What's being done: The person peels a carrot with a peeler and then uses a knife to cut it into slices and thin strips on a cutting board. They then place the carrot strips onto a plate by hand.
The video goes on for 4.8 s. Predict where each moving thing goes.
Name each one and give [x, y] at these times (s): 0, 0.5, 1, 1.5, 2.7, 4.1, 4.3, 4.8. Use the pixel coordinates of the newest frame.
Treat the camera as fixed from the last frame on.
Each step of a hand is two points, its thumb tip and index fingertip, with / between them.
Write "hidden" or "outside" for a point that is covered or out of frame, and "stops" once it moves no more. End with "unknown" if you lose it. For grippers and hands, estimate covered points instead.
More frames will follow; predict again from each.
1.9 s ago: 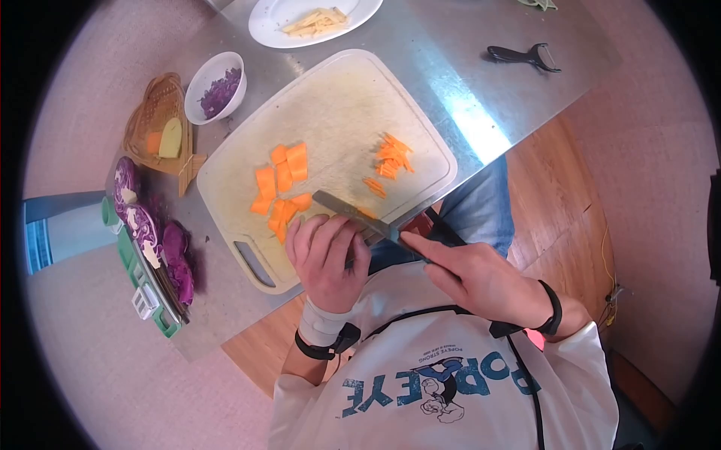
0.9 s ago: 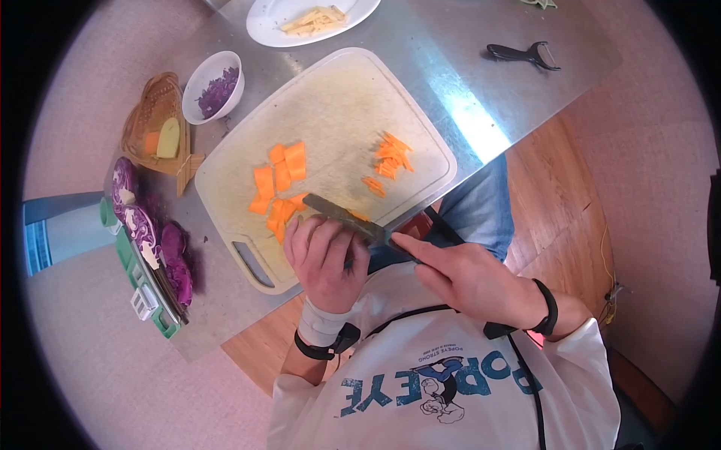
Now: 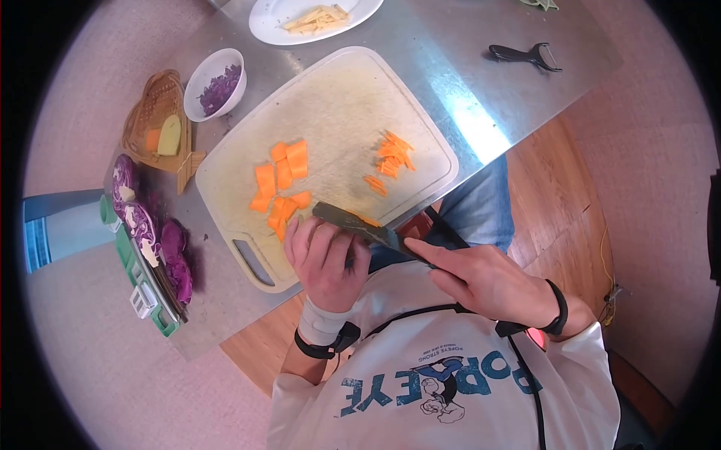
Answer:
black kitchen knife: [388, 237] [384, 224] [386, 237] [379, 235] [382, 238] [386, 238] [382, 238] [390, 219]
right hand: [432, 278]/[412, 241] [421, 263]/[404, 228] [431, 276]/[411, 240] [425, 274]/[402, 238] [429, 276]/[407, 240] [437, 270]/[409, 235] [429, 272]/[404, 238] [428, 255]/[408, 221]

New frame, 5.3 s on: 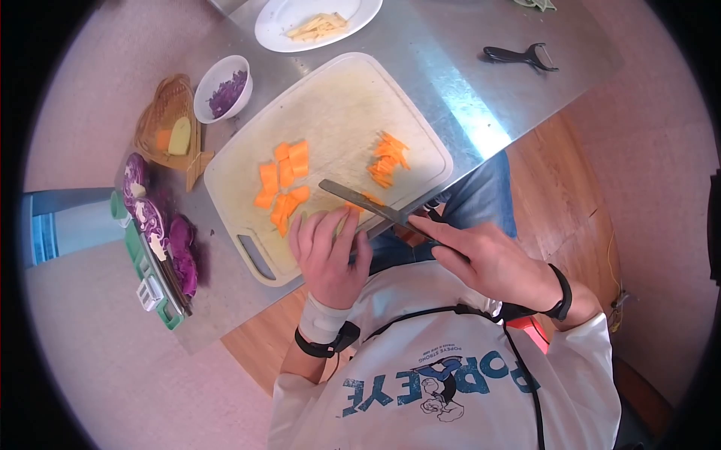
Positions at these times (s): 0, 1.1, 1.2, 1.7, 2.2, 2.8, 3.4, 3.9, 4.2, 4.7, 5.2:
black kitchen knife: [394, 216] [383, 221] [384, 220] [388, 210] [389, 224] [380, 221] [390, 221] [391, 222] [380, 219] [387, 203] [392, 224]
right hand: [435, 253]/[415, 219] [422, 253]/[403, 220] [424, 253]/[405, 220] [426, 246]/[408, 215] [436, 257]/[413, 224] [422, 250]/[401, 220] [435, 251]/[412, 220] [443, 250]/[412, 218] [424, 252]/[402, 221] [424, 237]/[406, 206] [429, 250]/[407, 220]

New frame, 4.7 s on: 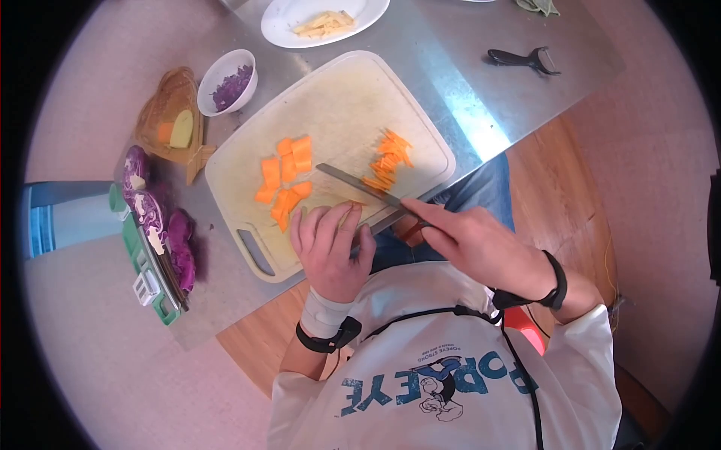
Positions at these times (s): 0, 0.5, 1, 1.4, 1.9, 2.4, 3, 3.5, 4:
black kitchen knife: [390, 200] [394, 221] [416, 190] [433, 199] [439, 206] [435, 197] [450, 191] [454, 190] [427, 211]
small stack of carrot slices: [357, 204] [365, 202] [394, 170] [398, 171] hidden hidden hidden hidden hidden
left hand: [359, 228]/[358, 210] [350, 237]/[348, 216] [354, 218]/[355, 198] [378, 201]/[382, 186] [404, 180]/[396, 175] [312, 190]/[310, 156] [295, 222]/[277, 197] [293, 219]/[276, 199] [297, 222]/[281, 203]
right hand: [426, 235]/[409, 203] [431, 248]/[409, 217] [454, 230]/[434, 191] [452, 235]/[440, 197] [451, 241]/[439, 205] [463, 237]/[447, 200] [477, 217]/[442, 190] [482, 214]/[443, 186] [457, 240]/[421, 204]

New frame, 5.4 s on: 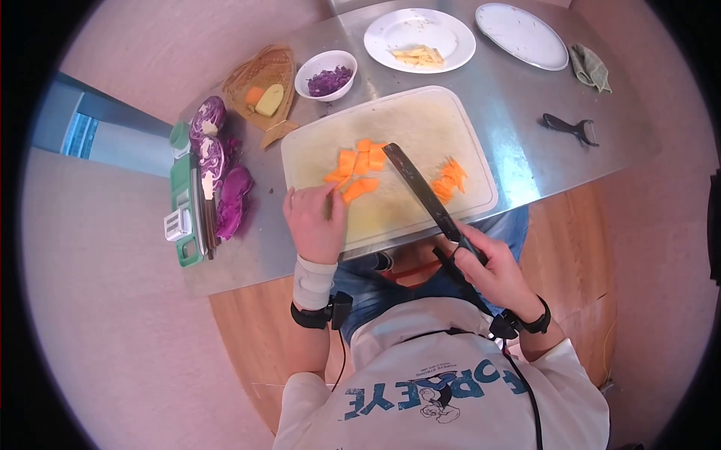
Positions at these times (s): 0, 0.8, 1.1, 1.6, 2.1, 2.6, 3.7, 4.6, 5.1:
black kitchen knife: [440, 216] [453, 224] [458, 221] [493, 194] [475, 211] [454, 225] [452, 220] stops
row of overlapping carrot slices: [335, 191] [416, 204] [414, 207] [414, 207] [414, 207] [419, 210] [411, 199] hidden hidden
left hand: [336, 195]/[333, 186] [412, 219]/[413, 210] [378, 219]/[377, 203] [342, 239]/[328, 216] [347, 255]/[338, 231] [416, 220]/[417, 202] [412, 214]/[413, 202] [420, 221]/[416, 204] unknown
right hand: [457, 253]/[446, 221] [479, 262]/[467, 228] [485, 264]/[474, 230] [503, 235]/[500, 201] [491, 251]/[484, 215] [482, 271]/[474, 234] [478, 254]/[464, 224] stops

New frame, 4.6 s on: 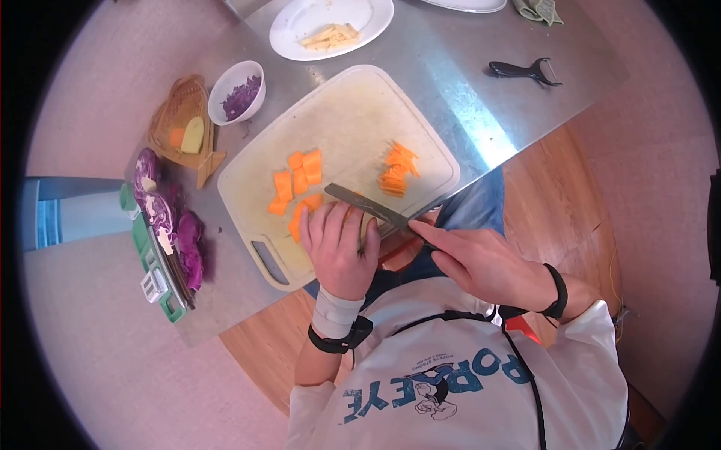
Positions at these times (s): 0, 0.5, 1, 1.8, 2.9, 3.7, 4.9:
row of overlapping carrot slices: hidden hidden hidden hidden [349, 211] [359, 196] hidden

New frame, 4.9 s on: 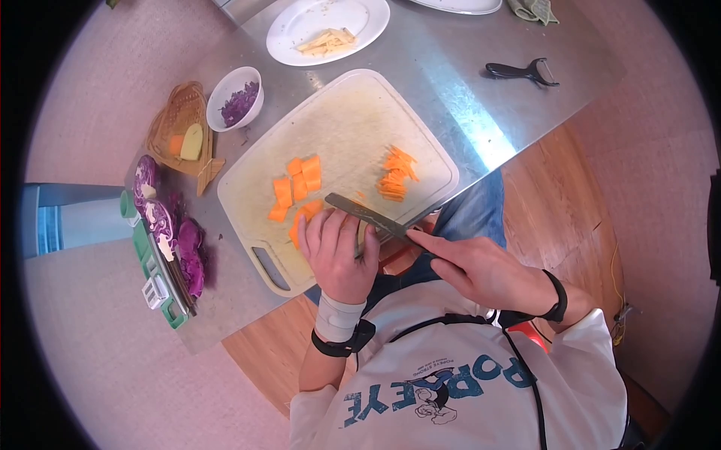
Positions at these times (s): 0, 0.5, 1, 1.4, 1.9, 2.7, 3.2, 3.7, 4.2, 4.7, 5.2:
right hand: [437, 265]/[414, 234] [426, 257]/[405, 226] [436, 266]/[411, 234] [439, 267]/[415, 236] [427, 261]/[407, 229] [431, 270]/[412, 236] [437, 272]/[417, 241] [422, 262]/[397, 229] [436, 259]/[417, 226] [434, 273]/[414, 238] [436, 272]/[417, 239]

